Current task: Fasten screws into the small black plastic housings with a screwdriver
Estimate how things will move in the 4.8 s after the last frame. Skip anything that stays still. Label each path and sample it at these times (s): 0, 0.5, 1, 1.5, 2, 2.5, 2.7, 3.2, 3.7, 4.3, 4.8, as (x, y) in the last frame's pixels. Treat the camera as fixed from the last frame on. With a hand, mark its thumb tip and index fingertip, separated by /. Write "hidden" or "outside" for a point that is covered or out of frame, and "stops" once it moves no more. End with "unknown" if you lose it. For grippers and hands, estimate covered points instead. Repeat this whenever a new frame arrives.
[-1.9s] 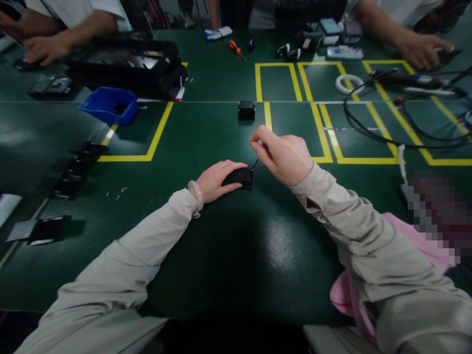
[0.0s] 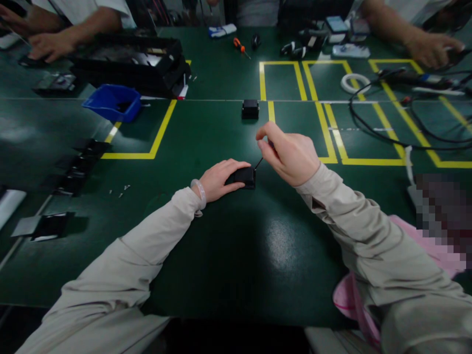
thin screwdriver with dark handle: (266, 153) (268, 153) (268, 152) (268, 152) (271, 152) (284, 162) (284, 162) (285, 165) stops
left hand: (245, 184)/(250, 167) (245, 184)/(250, 167) (245, 184)/(250, 167) (245, 184)/(251, 166) (240, 182)/(249, 168) (247, 186)/(254, 174) (253, 186)/(253, 175) stops
right hand: (261, 143)/(258, 140) (260, 143)/(260, 142) (265, 144)/(258, 135) (264, 144)/(260, 138) (269, 144)/(270, 145) (286, 149)/(289, 160) (284, 153)/(289, 157) (283, 158)/(285, 157) stops

